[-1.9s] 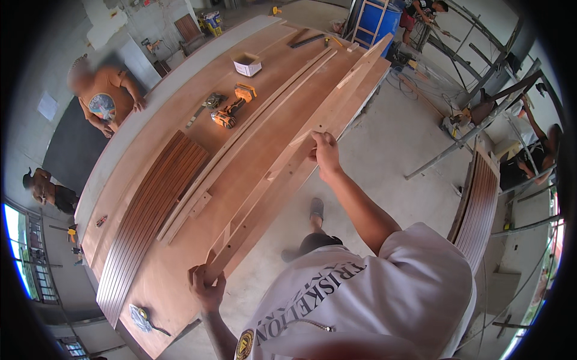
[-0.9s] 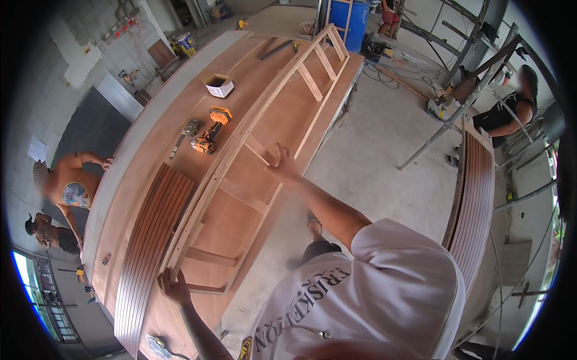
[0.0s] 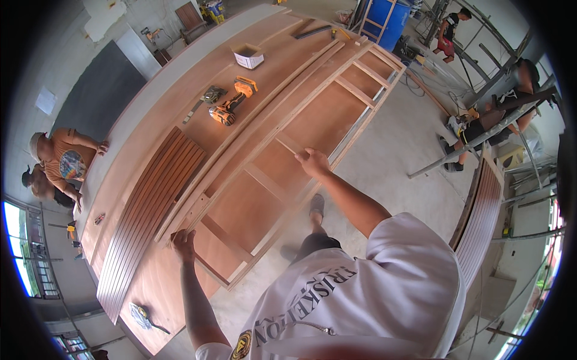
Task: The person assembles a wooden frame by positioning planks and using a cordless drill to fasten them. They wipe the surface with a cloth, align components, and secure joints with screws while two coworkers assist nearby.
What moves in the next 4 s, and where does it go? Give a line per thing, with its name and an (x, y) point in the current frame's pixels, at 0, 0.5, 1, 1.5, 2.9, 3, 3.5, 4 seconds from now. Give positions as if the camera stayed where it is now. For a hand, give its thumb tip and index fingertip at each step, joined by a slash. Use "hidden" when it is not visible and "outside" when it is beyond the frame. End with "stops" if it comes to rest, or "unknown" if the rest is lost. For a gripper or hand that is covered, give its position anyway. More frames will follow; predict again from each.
light wooden ladder-like frame: (288, 153) (294, 150) (295, 148) (297, 147) (291, 153) (291, 151) (268, 170) (268, 170)
dark brown slatted wood panel: (142, 211) (142, 211) (142, 211) (142, 211) (142, 211) (142, 211) (142, 211) (148, 222)
left hand: (193, 233)/(187, 231) (219, 244)/(202, 239) (219, 245)/(208, 243) (190, 250)/(181, 248) (195, 255)/(185, 256) (188, 254)/(181, 255) (145, 276)/(153, 279) (130, 259)/(132, 258)
right hand: (297, 154)/(306, 148) (327, 130)/(344, 123) (327, 142)/(348, 135) (324, 140)/(346, 131) (305, 140)/(320, 123) (311, 137)/(321, 122) (269, 188)/(266, 181) (171, 262)/(171, 253)

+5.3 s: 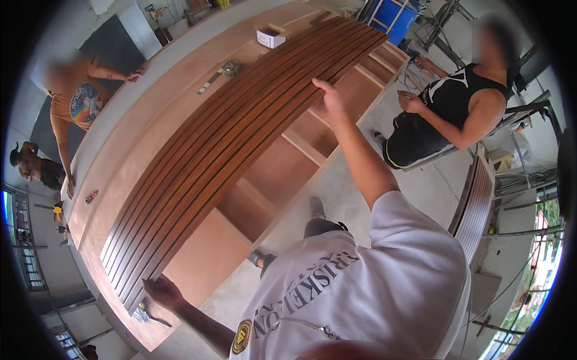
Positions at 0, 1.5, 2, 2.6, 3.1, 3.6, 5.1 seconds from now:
dark brown slatted wood panel: (236, 130) (303, 136) (305, 132) (298, 129) (308, 137) (312, 130) (304, 123)
left hand: (143, 282)/(144, 272) (245, 236)/(243, 239) (232, 217)/(235, 217) (240, 216)/(240, 215) (239, 218)/(239, 219) (235, 219)/(234, 222) (256, 148)/(241, 138)
right hand: (311, 79)/(306, 77) (360, 97)/(362, 94) (269, 199)/(258, 183) (216, 181)/(211, 169) (214, 187)/(212, 181) (236, 173)/(232, 159) (340, 139)/(341, 144)

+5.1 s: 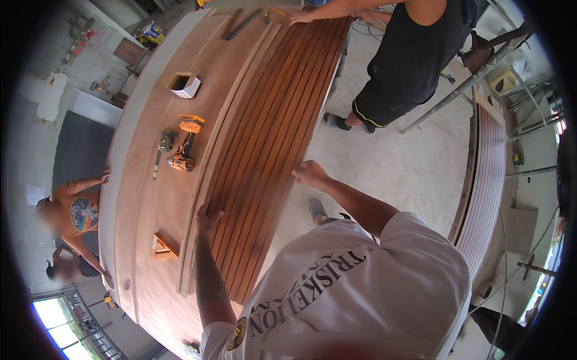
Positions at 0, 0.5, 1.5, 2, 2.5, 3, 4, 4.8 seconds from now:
dark brown slatted wood panel: (270, 144) (269, 148) (265, 151) (265, 153) (264, 153) (264, 153) (264, 152) (262, 141)

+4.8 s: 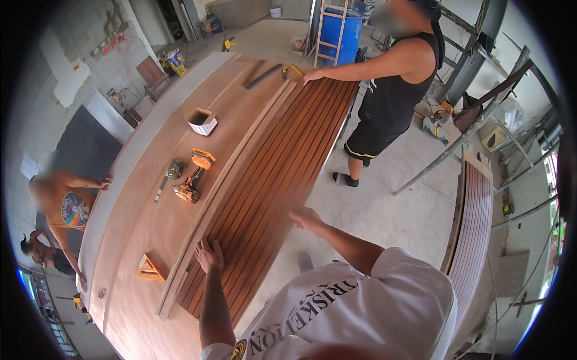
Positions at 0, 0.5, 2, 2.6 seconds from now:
dark brown slatted wood panel: (266, 189) (265, 191) (264, 200) (244, 213)
left hand: (215, 243)/(205, 237) (215, 243)/(205, 237) (213, 238)/(206, 241) (185, 225)/(182, 241)

